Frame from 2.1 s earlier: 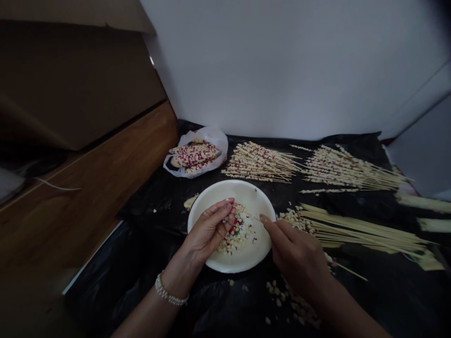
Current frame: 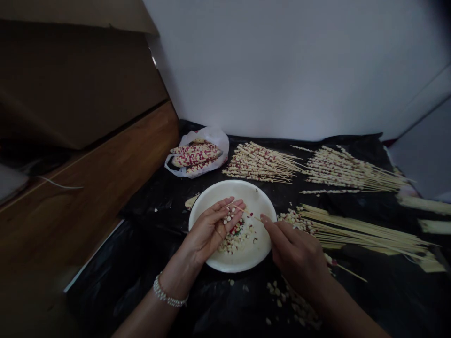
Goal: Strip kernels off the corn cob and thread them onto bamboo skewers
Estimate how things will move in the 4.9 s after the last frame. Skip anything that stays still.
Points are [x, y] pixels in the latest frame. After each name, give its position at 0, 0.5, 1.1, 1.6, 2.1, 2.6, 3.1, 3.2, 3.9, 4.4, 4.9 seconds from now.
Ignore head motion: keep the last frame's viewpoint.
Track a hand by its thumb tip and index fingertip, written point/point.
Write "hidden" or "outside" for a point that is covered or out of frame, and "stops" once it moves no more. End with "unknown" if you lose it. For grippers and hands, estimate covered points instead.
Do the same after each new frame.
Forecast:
left hand: [231, 208]/[233, 198] [231, 205]/[230, 200] [230, 205]/[231, 202] [231, 206]/[231, 203] [234, 208]/[235, 202] [242, 214]/[241, 211] [240, 217]/[241, 203] [237, 215]/[238, 202] [229, 207]/[227, 198] [231, 210]/[225, 201] [232, 209]/[226, 197]

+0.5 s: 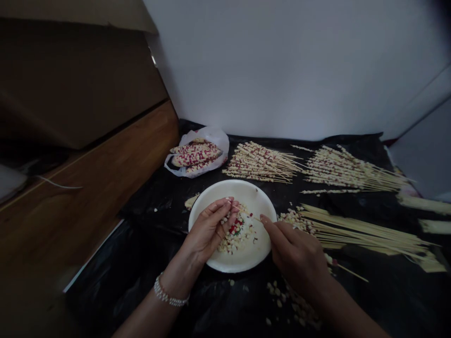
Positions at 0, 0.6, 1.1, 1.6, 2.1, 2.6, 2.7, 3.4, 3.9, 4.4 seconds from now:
handful of corn kernels: [226, 217] [226, 219] [227, 219] [230, 221] [232, 225] [235, 217] [234, 215] [224, 219] hidden hidden
left hand: [231, 205]/[230, 200] [230, 205]/[231, 202] [231, 206]/[231, 203] [235, 208]/[235, 202] [242, 214]/[241, 211] [240, 218]/[241, 203] [237, 215]/[238, 202] [229, 207]/[227, 198] [231, 210]/[225, 201] [232, 209]/[226, 197]

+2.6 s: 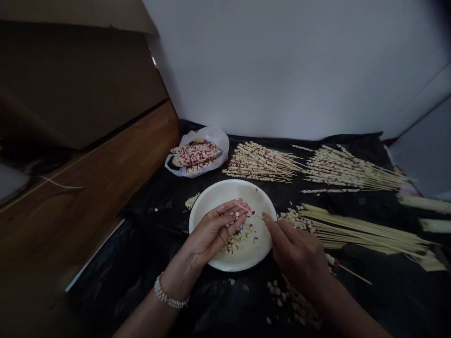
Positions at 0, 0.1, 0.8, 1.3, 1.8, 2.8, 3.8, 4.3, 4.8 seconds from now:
handful of corn kernels: [235, 216] [234, 214] [224, 218] hidden hidden hidden [232, 220] stops
left hand: [240, 217]/[241, 202] [237, 214]/[238, 202] [229, 206]/[227, 197] [231, 209]/[224, 200] [232, 209]/[225, 196] [238, 211]/[238, 205] [235, 212]/[238, 201] [235, 210]/[237, 199] [234, 207]/[235, 200]

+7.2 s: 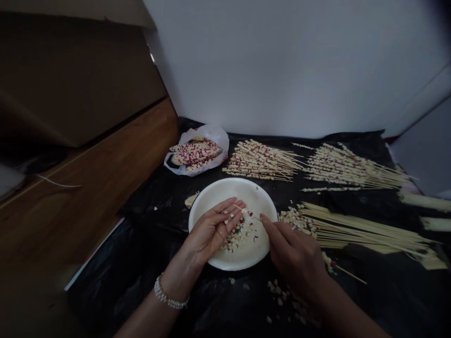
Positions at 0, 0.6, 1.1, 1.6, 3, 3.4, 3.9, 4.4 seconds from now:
left hand: [232, 217]/[235, 198] [235, 208]/[237, 198] [234, 207]/[238, 200] [234, 206]/[236, 201] [232, 234]/[238, 195] [235, 213]/[237, 199] [231, 210]/[236, 201] [235, 209]/[234, 200]

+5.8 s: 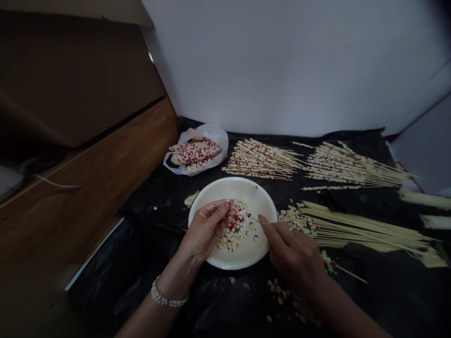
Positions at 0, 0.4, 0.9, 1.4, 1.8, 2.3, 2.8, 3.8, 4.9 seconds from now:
bamboo skewer threaded with kernels: [254, 219] [254, 219] [255, 220] [270, 215] [276, 217] [277, 218] [267, 220] [260, 214] [260, 209]
left hand: [232, 205]/[232, 203] [234, 207]/[233, 204] [239, 210]/[237, 208] [197, 190]/[199, 185] [199, 193]/[200, 187] [201, 193]/[203, 188] [218, 197]/[219, 193] [245, 204]/[254, 200] [248, 226]/[243, 242]
right hand: [275, 233]/[259, 217] [273, 233]/[260, 217] [273, 235]/[260, 221] [273, 226]/[272, 213] [282, 224]/[293, 242] [283, 226]/[292, 244] [275, 230]/[271, 238] [276, 229]/[258, 207] [282, 226]/[266, 209]

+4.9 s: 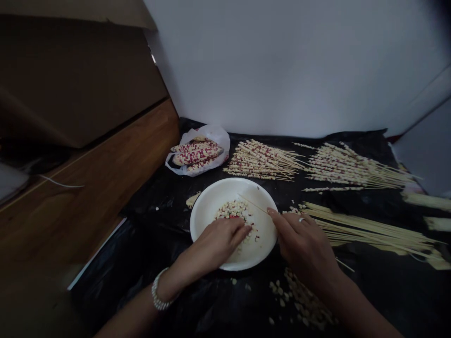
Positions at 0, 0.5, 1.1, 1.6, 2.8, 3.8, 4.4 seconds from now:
bamboo skewer threaded with kernels: [262, 209] [267, 209] [263, 213] [263, 213] [263, 215] [260, 219] [265, 213]
handful of corn kernels: hidden [233, 213] [233, 218] [233, 220] [231, 227] [237, 236] [234, 219]
left hand: [251, 227]/[245, 243] [234, 202]/[243, 196] [237, 202]/[240, 195] [242, 203]/[245, 198] [245, 208]/[248, 205] [258, 217]/[256, 216] [239, 209]/[241, 198]

